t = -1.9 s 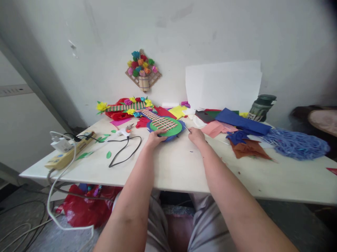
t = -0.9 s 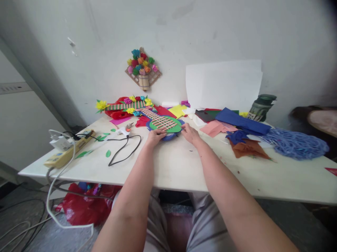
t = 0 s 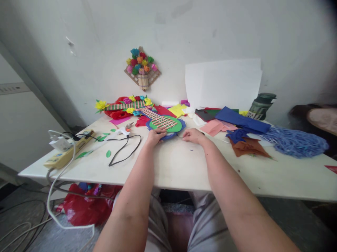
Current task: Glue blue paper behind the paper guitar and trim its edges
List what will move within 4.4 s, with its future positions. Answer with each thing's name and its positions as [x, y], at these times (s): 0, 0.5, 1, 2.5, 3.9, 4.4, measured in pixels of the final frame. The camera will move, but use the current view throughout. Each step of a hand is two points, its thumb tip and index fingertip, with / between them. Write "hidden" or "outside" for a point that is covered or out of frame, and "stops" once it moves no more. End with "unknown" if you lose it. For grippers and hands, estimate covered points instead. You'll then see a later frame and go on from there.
right hand: [183, 140]/[183, 138] [180, 137]/[180, 136] [178, 136]/[178, 135] stops

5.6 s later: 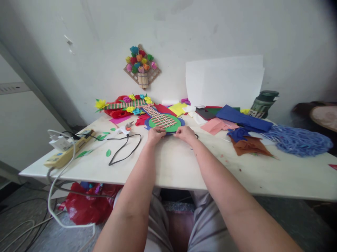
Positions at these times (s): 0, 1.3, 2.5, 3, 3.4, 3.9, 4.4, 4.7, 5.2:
green paper guitar with blue backing: [164, 122] [163, 122] [172, 114] [174, 120] stops
black-handled scissors: [183, 134] hidden [196, 138] [192, 139] [193, 139] [192, 140] [197, 139] [197, 136] [198, 129]
left hand: [166, 133]/[166, 131] [168, 132]/[166, 130] [169, 129]/[170, 123] [166, 127]/[160, 122] [173, 132]/[166, 124] [169, 131]/[169, 127] stops
right hand: [174, 135]/[176, 135] [178, 129]/[182, 126] [185, 124]/[185, 122] [183, 127]/[183, 123] [183, 127]/[182, 123] [179, 127]/[180, 123] [186, 121]/[187, 122] [178, 129]/[177, 128] [180, 132]/[179, 130]

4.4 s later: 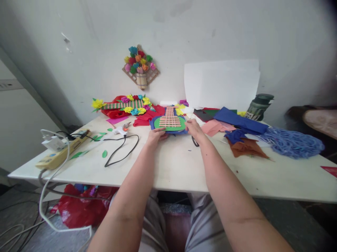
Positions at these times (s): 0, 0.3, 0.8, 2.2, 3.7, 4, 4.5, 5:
black-handled scissors: [194, 141] [195, 137] [196, 131] [194, 132] [196, 133] stops
right hand: [184, 123]/[185, 124] [176, 130]/[175, 130] [178, 134]/[177, 132] [176, 133]/[176, 133] [177, 134]/[177, 134] stops

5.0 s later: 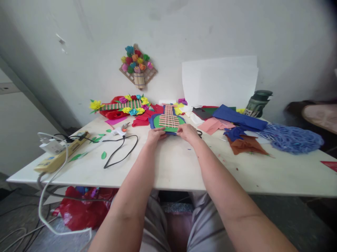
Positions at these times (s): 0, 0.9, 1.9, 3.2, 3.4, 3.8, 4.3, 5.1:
green paper guitar with blue backing: [168, 121] [168, 121] [163, 120] [155, 110] [150, 110] [141, 112] [142, 112] [157, 122]
black-handled scissors: [196, 132] [195, 131] [200, 135] [205, 139] stops
white hot glue gun: [120, 130] [120, 130] [120, 130] [120, 130] [120, 130] [111, 129] [116, 131] [175, 122]
left hand: [166, 132]/[165, 128] [164, 131]/[165, 127] [160, 130]/[160, 127] [144, 116]/[146, 112] [135, 114]/[138, 109] [124, 116]/[127, 112] [126, 116]/[129, 112] [156, 133]/[154, 126]
right hand: [178, 134]/[177, 133] [176, 132]/[176, 131] [194, 135]/[191, 132] [142, 139]/[142, 139] [128, 139]/[129, 137] [118, 134]/[121, 131] [129, 137]/[129, 129] [176, 133]/[179, 135]

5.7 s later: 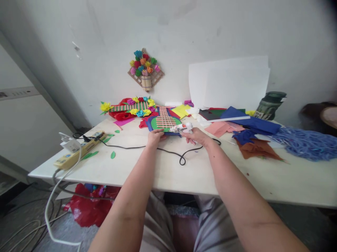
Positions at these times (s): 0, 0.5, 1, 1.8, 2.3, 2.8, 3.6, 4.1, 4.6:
right hand: [181, 134]/[186, 139] [178, 135]/[184, 139] [178, 135]/[184, 137] [180, 135]/[186, 138] [180, 135]/[185, 138] [180, 135]/[183, 136] [182, 131]/[188, 136] [175, 124]/[174, 127] [175, 126]/[175, 127]

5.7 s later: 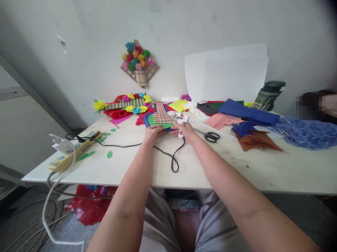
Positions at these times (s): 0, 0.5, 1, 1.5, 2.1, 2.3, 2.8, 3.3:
white hot glue gun: [181, 118] [180, 119] [175, 120] [174, 120] [174, 121] [174, 121] [183, 117] [184, 117]
right hand: [172, 122]/[173, 123] [171, 122]/[172, 122] [167, 125]/[166, 122] [166, 125]/[166, 122] [166, 125]/[165, 121] [165, 126]/[165, 122] [175, 119]/[174, 120] [177, 118]/[177, 119]

